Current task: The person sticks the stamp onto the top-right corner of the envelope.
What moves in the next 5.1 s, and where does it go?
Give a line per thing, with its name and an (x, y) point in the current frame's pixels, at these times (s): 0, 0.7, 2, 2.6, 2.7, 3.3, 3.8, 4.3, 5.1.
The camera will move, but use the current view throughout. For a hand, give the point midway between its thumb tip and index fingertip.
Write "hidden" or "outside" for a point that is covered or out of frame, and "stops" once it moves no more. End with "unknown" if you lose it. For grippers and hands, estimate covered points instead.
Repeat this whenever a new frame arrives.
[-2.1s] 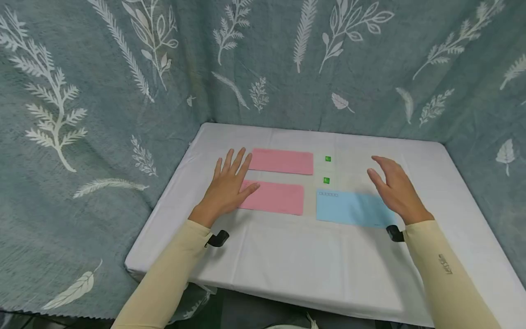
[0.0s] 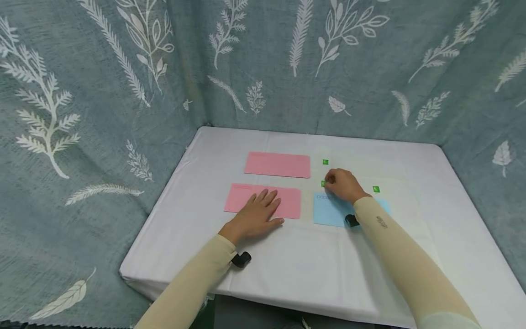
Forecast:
green postage stamp: (323, 184) (323, 183) (298, 185) (288, 189) (288, 191) stops
right hand: (313, 183) (313, 181) (289, 179) (279, 184) (278, 185) (278, 186) stops

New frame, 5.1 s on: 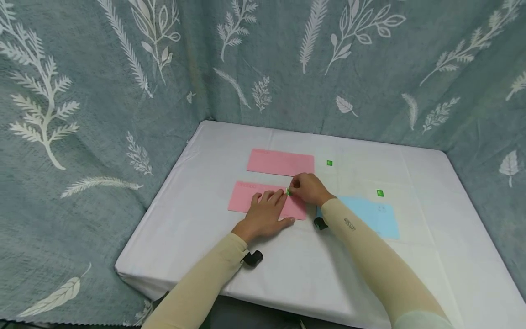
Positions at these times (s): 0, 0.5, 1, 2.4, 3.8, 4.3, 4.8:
left hand: (279, 204) (280, 205) (280, 205) (280, 205) (279, 204) (279, 203) (280, 191)

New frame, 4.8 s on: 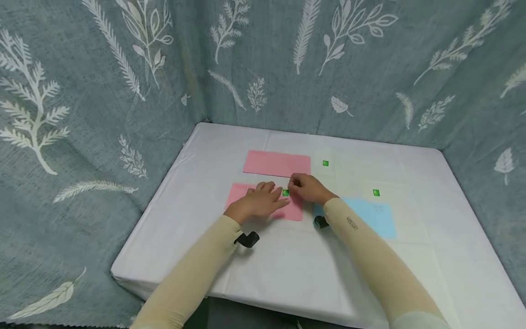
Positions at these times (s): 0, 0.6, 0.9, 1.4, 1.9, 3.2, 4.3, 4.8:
green postage stamp: (325, 163) (325, 163) (325, 163) (325, 163) (325, 163) (323, 165) (296, 161) (294, 162)
left hand: (276, 192) (273, 174) (273, 176) (275, 178) (276, 178) (279, 177) (282, 179) (284, 179)
right hand: (280, 186) (278, 188) (280, 188) (299, 170) (319, 159) (314, 163) (286, 158) (285, 160)

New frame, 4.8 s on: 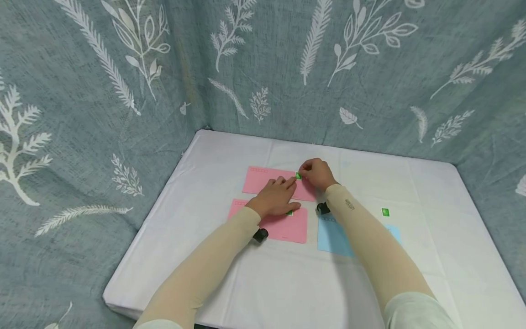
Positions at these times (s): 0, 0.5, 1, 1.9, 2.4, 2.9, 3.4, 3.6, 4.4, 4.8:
right hand: (289, 172) (288, 172) (290, 175) (290, 174) (289, 175) (290, 175) (290, 171) (290, 171) (295, 169) (316, 181)

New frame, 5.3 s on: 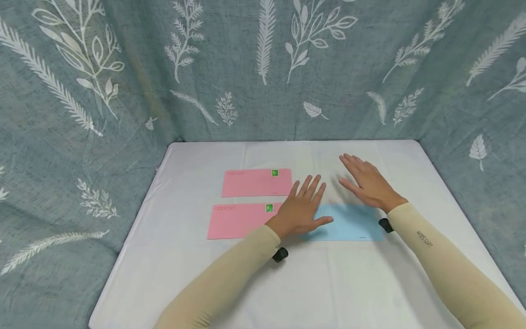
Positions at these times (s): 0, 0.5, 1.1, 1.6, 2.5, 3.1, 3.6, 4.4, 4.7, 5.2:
left hand: (316, 199) (351, 238) unknown
right hand: (327, 168) (349, 183) (347, 192) (348, 186) (342, 197) stops

